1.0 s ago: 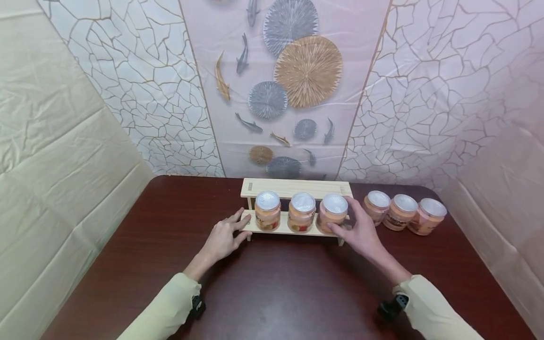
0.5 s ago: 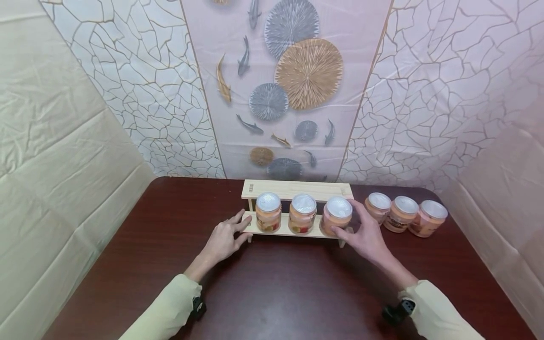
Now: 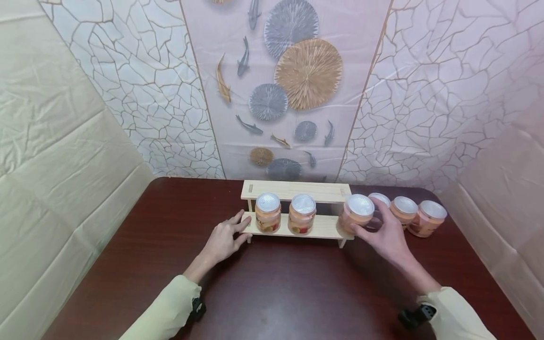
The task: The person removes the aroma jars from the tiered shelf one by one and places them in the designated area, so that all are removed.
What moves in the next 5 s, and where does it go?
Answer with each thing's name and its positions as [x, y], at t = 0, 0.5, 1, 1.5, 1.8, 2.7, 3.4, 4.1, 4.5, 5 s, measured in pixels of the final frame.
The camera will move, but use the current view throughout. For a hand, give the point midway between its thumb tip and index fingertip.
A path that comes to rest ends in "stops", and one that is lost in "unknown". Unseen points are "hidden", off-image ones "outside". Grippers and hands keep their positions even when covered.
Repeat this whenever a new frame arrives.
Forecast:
peach aroma jar with white lid: [356, 214] [376, 218] [383, 224] [383, 228] stops
right hand: [363, 212] [384, 214] [390, 220] [390, 223] [390, 224] [389, 227] [379, 216] [310, 213] stops

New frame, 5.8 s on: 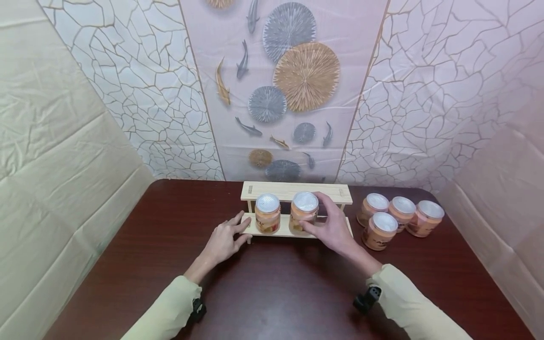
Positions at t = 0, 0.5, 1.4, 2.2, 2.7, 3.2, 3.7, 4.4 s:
peach aroma jar with white lid: [303, 212] [309, 209] [321, 205] [340, 202] [355, 201] [373, 200] [392, 200] [418, 206]
right hand: [311, 208] [317, 206] [328, 202] [348, 199] [364, 197] [381, 195] [401, 197] [428, 203]

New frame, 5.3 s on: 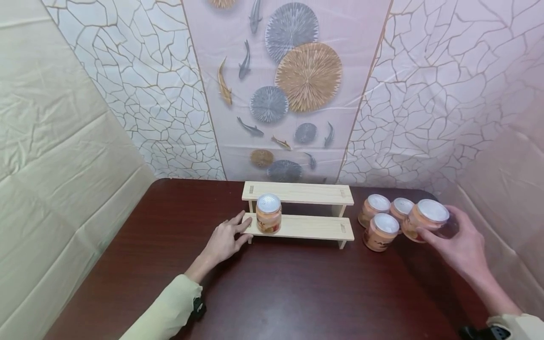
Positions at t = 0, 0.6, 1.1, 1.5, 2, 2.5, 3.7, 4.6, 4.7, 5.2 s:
peach aroma jar with white lid: [424, 221] [421, 224] [417, 229] [414, 232] [412, 235] stops
right hand: [436, 217] [433, 221] [428, 224] [424, 229] [419, 231] [417, 229] [403, 216] [324, 216] [319, 216] [293, 213]

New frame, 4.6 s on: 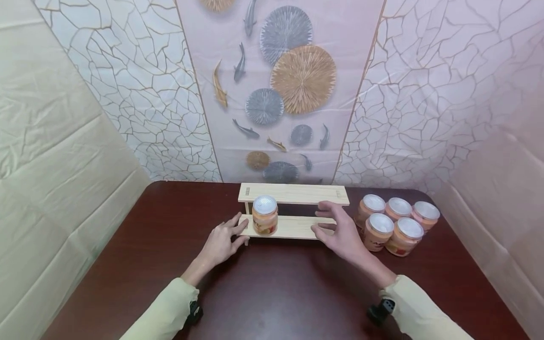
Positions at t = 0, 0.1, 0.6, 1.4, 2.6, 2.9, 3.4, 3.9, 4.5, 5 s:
peach aroma jar with white lid: [265, 216] [265, 216] [265, 216] [265, 216] [265, 215] [265, 215] [267, 215] [271, 213] [283, 210] [297, 207]
right hand: [320, 216] [315, 216] [289, 214] [275, 213] [272, 211] [272, 211] [273, 212] [277, 210] [289, 207] [303, 203]

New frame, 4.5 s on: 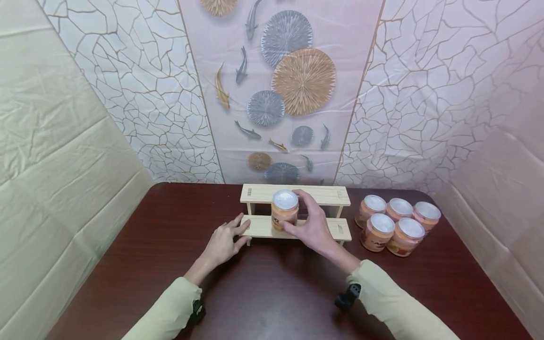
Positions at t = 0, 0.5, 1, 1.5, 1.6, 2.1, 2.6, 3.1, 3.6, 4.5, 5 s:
peach aroma jar with white lid: [285, 211] [298, 207] [315, 199] [331, 194] [334, 194] [356, 190] [382, 191] [407, 195] [429, 202] [450, 216] [450, 224]
right hand: [291, 207] [304, 203] [323, 196] [338, 190] [342, 189] [364, 186] [392, 187] [415, 192] [437, 198] [459, 211] [460, 220]

